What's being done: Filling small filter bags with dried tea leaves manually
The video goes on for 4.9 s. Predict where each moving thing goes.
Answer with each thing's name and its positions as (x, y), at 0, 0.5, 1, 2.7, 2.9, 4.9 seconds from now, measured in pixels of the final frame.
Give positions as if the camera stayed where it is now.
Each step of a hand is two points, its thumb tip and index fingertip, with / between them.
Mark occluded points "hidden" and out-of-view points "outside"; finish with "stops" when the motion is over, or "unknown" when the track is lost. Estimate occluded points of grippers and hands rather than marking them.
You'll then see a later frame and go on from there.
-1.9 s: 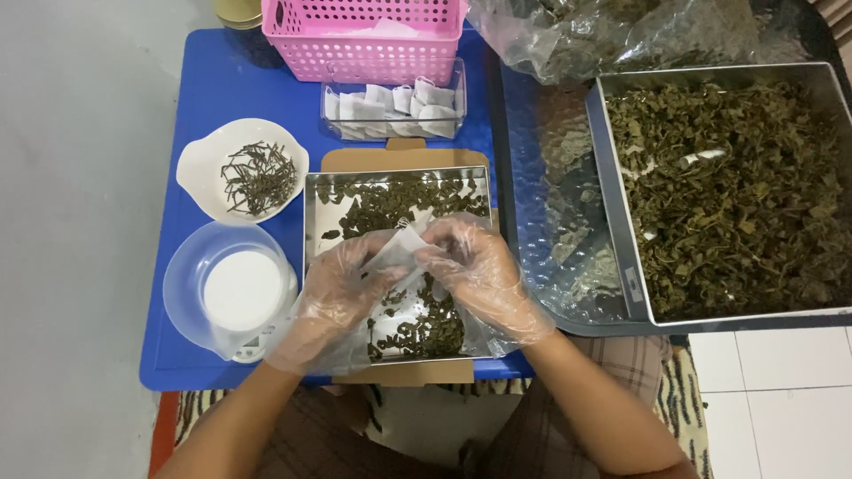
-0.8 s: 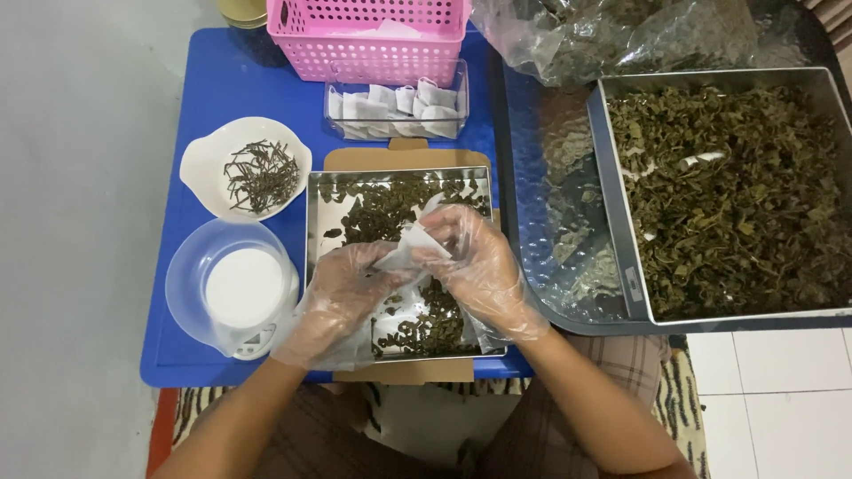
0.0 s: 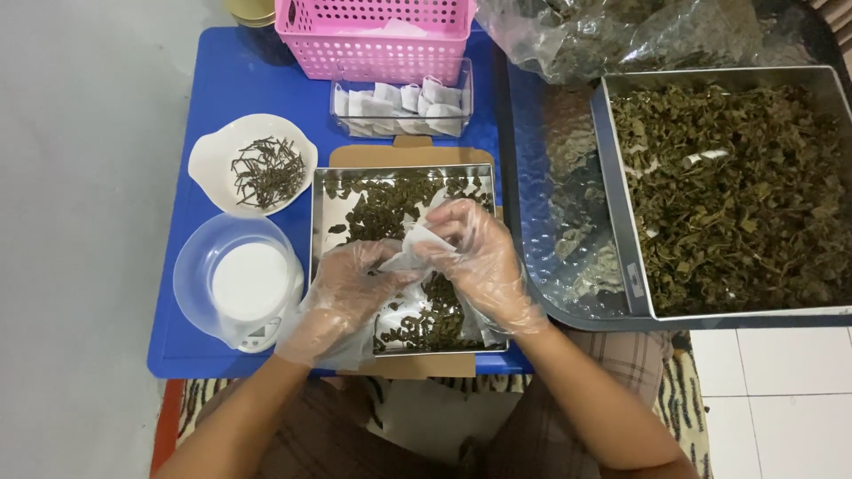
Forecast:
filled white tea bag: (414, 249) (417, 248) (422, 252) hidden (238, 292) (238, 292)
left hand: (414, 279)/(403, 267) (408, 268)/(405, 270) (400, 269)/(402, 286) (450, 295)/(455, 281) (455, 298)/(457, 281) (392, 266)/(421, 264)
right hand: (416, 250)/(433, 218) (410, 253)/(426, 213) (415, 253)/(429, 227) (240, 253)/(205, 229) (235, 243)/(205, 224) (314, 232)/(293, 215)

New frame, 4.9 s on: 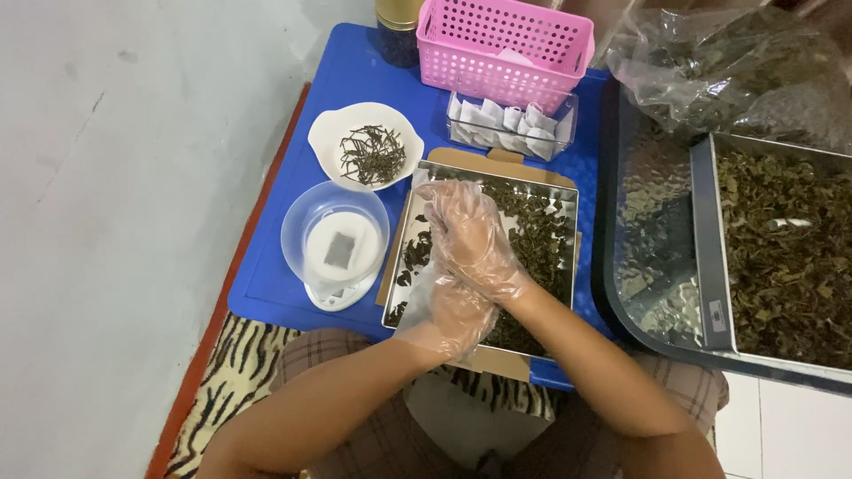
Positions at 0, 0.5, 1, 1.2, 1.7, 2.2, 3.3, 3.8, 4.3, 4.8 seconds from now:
filled white tea bag: (341, 249) (341, 249) (341, 254) (341, 250) (464, 205) (505, 231) (512, 270) (514, 263) (511, 269) (511, 288)
left hand: (457, 268)/(486, 272) (469, 283)/(493, 284) (497, 307)/(503, 290) (498, 310)/(498, 282) (493, 244)/(501, 234) (524, 250)/(498, 227) (519, 271)/(517, 254) (520, 263)/(520, 242) (519, 272)/(526, 248) (516, 274)/(520, 275)
right hand: (431, 211)/(420, 191) (333, 228)/(329, 205) (334, 258)/(323, 184) (330, 247)/(323, 190) (467, 218)/(489, 164) (521, 235)/(547, 196) (538, 238)/(554, 192) (554, 234)/(565, 190) (533, 238)/(559, 192) (539, 230)/(565, 188)

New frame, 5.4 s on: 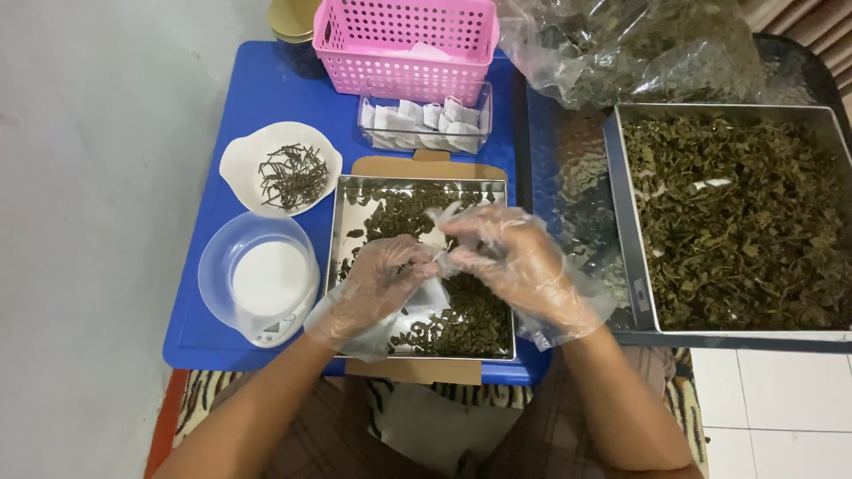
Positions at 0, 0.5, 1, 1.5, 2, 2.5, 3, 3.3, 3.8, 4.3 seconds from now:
filled white tea bag: (427, 293) (426, 296) (428, 298) (429, 305) (446, 299) (440, 299) (436, 287) (406, 257) (415, 264) (420, 253)
left hand: (435, 265)/(436, 268) (431, 272)/(435, 273) (427, 273)/(439, 276) (425, 279)/(434, 282) (442, 280)/(441, 286) (436, 290)/(446, 284) (431, 273)/(442, 266) (397, 302)/(399, 240) (412, 232)/(411, 246) (342, 199)/(355, 201)
right hand: (460, 247)/(448, 232) (449, 255)/(450, 265) (433, 244)/(444, 249) (430, 240)/(448, 238) (433, 242)/(451, 251) (419, 266)/(440, 227) (469, 214)/(472, 205) (432, 254)/(439, 252) (418, 258)/(424, 263) (423, 251)/(430, 246)

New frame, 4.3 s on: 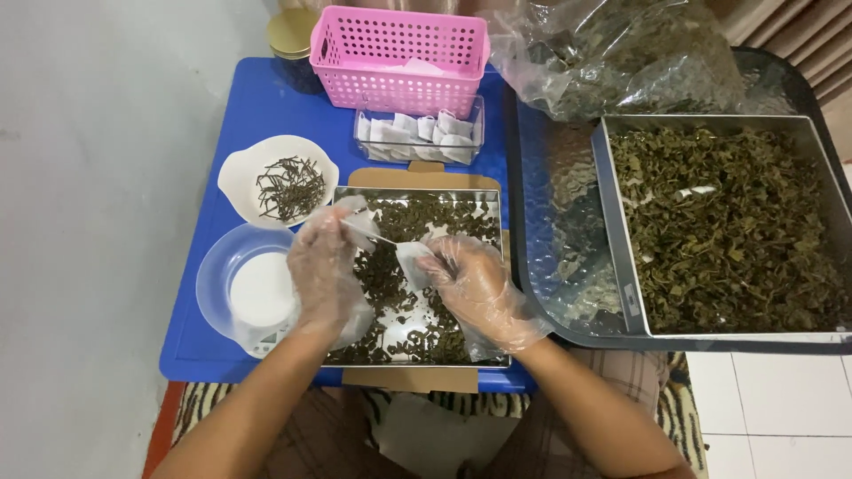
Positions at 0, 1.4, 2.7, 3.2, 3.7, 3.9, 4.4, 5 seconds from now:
filled white tea bag: (415, 263) (377, 106) (394, 124) stops
empty white filter bag: hidden hidden (414, 65) (415, 28) (389, 6) (391, 144) (406, 244) (405, 270)
left hand: (338, 211)/(352, 213) (364, 90)/(355, 102) (398, 70)/(385, 38) (387, 24)/(387, 24) (357, 6)/(358, 6) (354, 148)/(367, 154) (388, 271)/(369, 266) (405, 265)/(405, 263)
right hand: (418, 261)/(425, 256) (475, 255)/(450, 245) unknown

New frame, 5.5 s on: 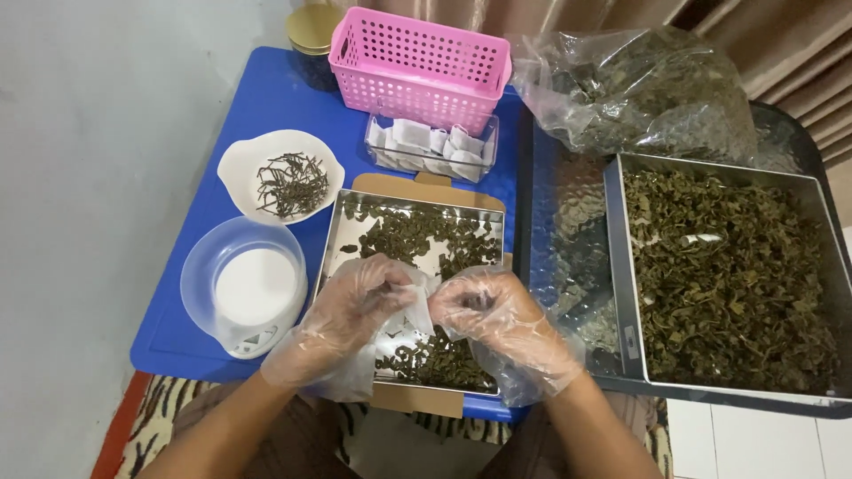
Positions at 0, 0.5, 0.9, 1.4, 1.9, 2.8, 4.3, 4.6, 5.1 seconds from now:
left hand: (409, 297)/(415, 296) (423, 305)/(413, 298) (424, 311)/(417, 300) (416, 314)/(409, 299) (408, 316)/(404, 302) (425, 308)/(411, 299) (416, 307)/(412, 317) (406, 300)/(402, 302) (402, 296)/(405, 299)
right hand: (434, 315)/(432, 304) (434, 322)/(432, 306) (437, 321)/(434, 305) (435, 320)/(432, 306) (435, 327)/(431, 311) (434, 311)/(431, 303) (436, 304)/(432, 290) (442, 292)/(440, 267) (441, 301)/(429, 302)

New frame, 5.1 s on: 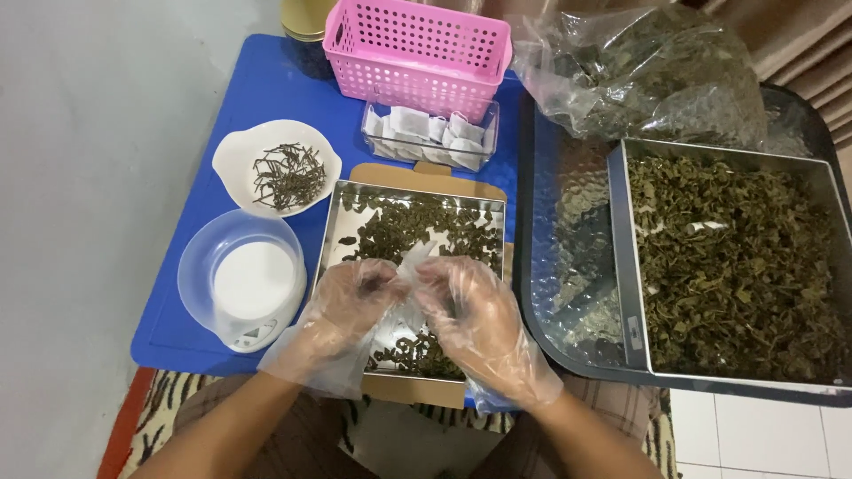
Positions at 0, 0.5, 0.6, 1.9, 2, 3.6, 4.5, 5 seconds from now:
empty white filter bag: (409, 282) (412, 285) (412, 286) (415, 290) (414, 289) (372, 251) stops
left hand: (399, 288)/(402, 291) (409, 288)/(406, 298) (410, 284)/(406, 296) (419, 288)/(419, 283) (407, 286)/(413, 282) (386, 270)/(390, 237) stops
right hand: (437, 293)/(424, 294) (435, 294)/(429, 286) (435, 301)/(420, 290) (442, 308)/(454, 326) (448, 316)/(426, 299) (447, 262)/(428, 239) (413, 258)/(423, 259) (447, 252)/(428, 230)

